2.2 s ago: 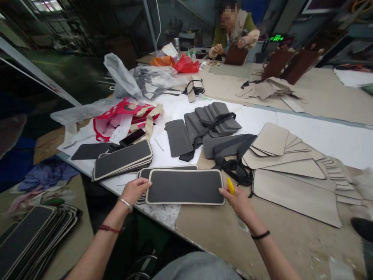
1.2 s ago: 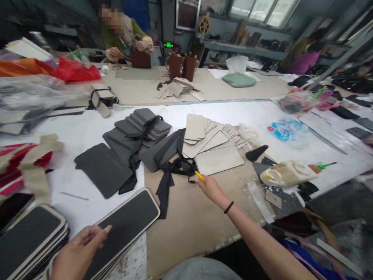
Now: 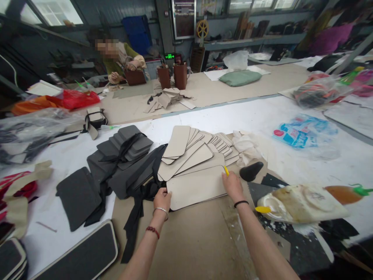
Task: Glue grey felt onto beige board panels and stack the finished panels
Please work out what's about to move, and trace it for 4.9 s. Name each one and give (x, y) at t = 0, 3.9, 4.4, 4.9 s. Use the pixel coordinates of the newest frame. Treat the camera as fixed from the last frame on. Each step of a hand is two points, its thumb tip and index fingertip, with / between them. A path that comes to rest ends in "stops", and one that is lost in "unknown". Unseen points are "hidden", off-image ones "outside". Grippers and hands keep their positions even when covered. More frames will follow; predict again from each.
yellow glue brush: (227, 171) hidden hidden outside
small stack of beige board panels: (197, 187) hidden hidden (184, 267)

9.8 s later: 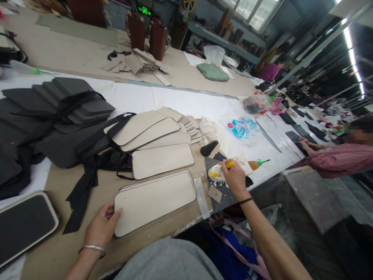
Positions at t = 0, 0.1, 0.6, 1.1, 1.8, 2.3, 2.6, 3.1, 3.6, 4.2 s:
yellow glue brush: (229, 165) (227, 163) (234, 166) (218, 174) (194, 186) (150, 196) (175, 183) (186, 196) (194, 198) (142, 211)
left hand: (121, 208)/(117, 205) (122, 208)/(117, 208) (120, 209)/(118, 212) (117, 229)/(118, 220) (118, 237)/(124, 228) (117, 236)/(122, 228) (118, 235)/(123, 227) stops

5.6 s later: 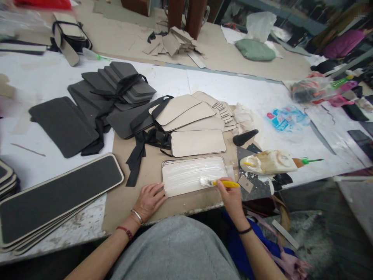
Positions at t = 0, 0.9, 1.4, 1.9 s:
yellow glue brush: (221, 184) (236, 162) (188, 169) (200, 174)
right hand: (217, 181)/(217, 183) (234, 158)/(234, 161) (184, 166)/(185, 168) (201, 170)/(201, 172)

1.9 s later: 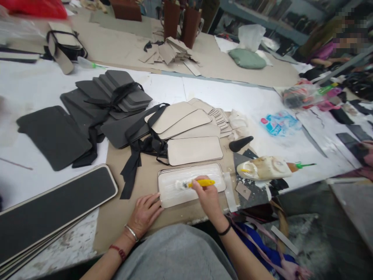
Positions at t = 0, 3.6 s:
left hand: (161, 207)/(162, 202) (145, 188)/(130, 185)

